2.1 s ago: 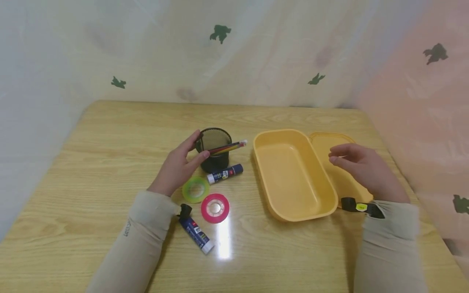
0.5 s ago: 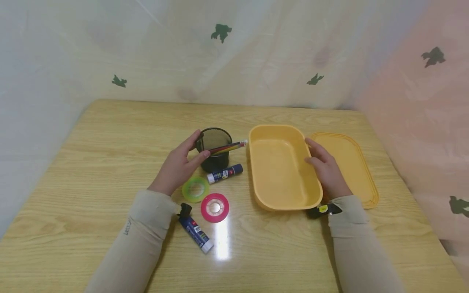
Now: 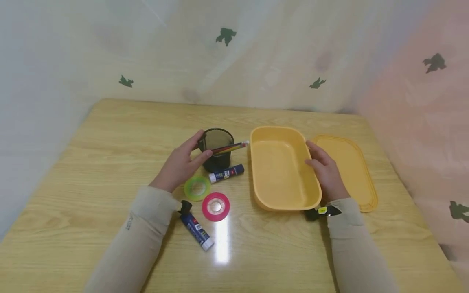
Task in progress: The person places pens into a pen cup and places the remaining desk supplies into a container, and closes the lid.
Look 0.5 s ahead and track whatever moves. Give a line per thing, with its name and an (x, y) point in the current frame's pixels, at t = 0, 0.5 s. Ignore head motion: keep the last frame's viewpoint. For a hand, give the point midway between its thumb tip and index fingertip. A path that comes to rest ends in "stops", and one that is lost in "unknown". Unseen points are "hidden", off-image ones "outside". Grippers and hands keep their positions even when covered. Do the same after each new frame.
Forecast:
left hand: (208, 141) (204, 152)

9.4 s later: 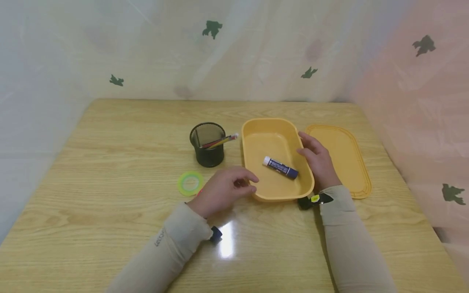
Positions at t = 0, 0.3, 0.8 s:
left hand: (257, 186) (249, 183) (237, 189)

